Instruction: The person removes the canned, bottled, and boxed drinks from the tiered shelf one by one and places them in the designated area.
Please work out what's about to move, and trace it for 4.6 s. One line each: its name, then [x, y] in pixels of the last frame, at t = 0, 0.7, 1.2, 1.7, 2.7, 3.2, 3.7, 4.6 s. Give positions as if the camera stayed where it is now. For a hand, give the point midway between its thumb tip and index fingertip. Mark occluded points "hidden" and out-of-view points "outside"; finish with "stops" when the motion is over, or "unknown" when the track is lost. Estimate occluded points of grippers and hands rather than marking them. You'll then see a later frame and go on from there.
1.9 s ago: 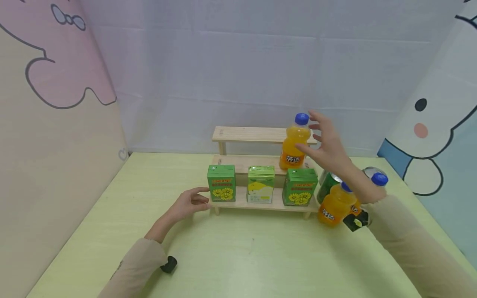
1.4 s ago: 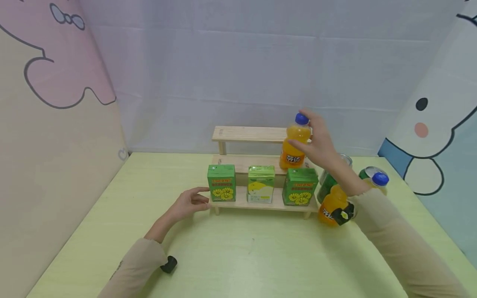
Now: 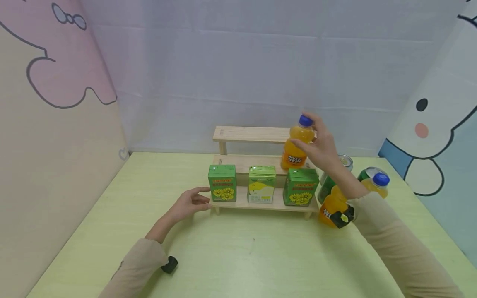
orange Fanta bottle with blue cap: [297, 146] [306, 141] [322, 138] [346, 135] [393, 142] [415, 146] [427, 161] [416, 190]
right hand: [296, 127] [307, 121] [326, 116] [354, 114] [407, 120] [432, 123] [443, 137] [426, 168]

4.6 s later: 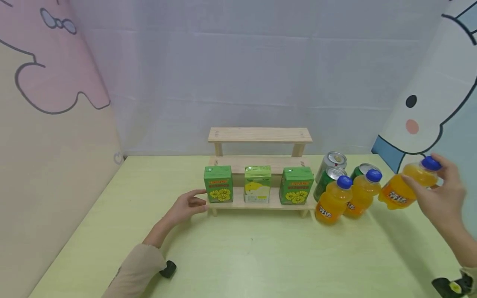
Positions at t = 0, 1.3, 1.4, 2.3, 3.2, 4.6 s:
orange Fanta bottle with blue cap: [408, 185] [392, 202] stops
right hand: [417, 164] [400, 182] [400, 183] [404, 182] [358, 158] [255, 173]

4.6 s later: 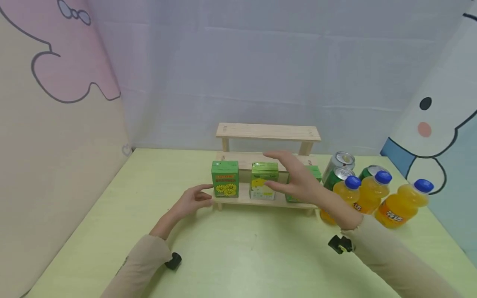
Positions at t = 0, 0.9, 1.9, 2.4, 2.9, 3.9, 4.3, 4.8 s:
green chrysanthemum tea carton: [225, 179] [225, 179] [225, 179] [224, 181] [225, 179] [230, 190] [231, 201] [228, 216]
right hand: [263, 169] [225, 169] [222, 175] [222, 177] [223, 175] [227, 185] [227, 196] [224, 211]

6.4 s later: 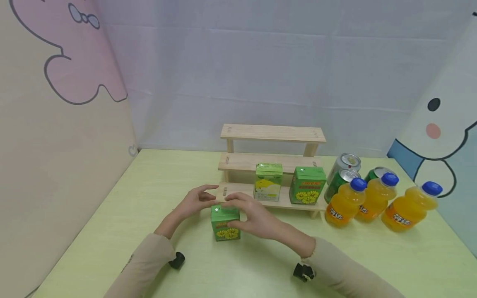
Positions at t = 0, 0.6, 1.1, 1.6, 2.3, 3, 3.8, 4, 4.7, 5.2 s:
light green and white drink carton: [268, 182] [268, 182] [268, 182] [268, 183] [268, 182] [268, 183] [266, 185] [265, 185] [270, 189] [272, 195]
right hand: [223, 216] [248, 187] [262, 172] [266, 174] [267, 175] [266, 176] [262, 177] [262, 177] [267, 182] [270, 188]

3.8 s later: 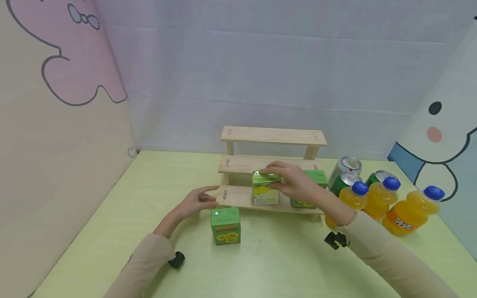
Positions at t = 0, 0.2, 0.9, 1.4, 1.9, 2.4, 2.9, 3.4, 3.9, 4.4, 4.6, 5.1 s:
light green and white drink carton: [266, 188] [266, 188] [270, 192] [273, 199] [274, 211] [272, 221] [268, 226] stops
right hand: [263, 180] [263, 180] [268, 185] [271, 192] [273, 203] [270, 213] [266, 219] [265, 220] [265, 221] [264, 220] [265, 220] [282, 208]

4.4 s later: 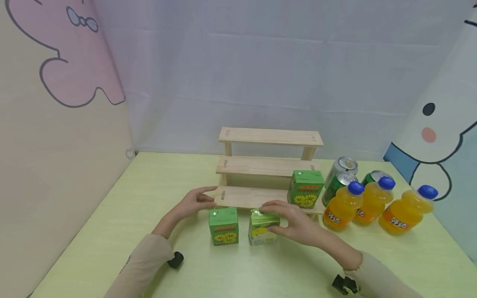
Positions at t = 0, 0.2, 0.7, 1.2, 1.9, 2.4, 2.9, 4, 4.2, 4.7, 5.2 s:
green chrysanthemum tea carton: [306, 190] [306, 190] [306, 190] [306, 190] [305, 189] [305, 188] [305, 189] [312, 186] [312, 187] [312, 194] [310, 201]
right hand: [262, 220] [263, 220] [279, 207] [298, 183] [300, 182] [301, 181] [301, 181] [309, 179] [309, 181] [308, 187] [306, 195]

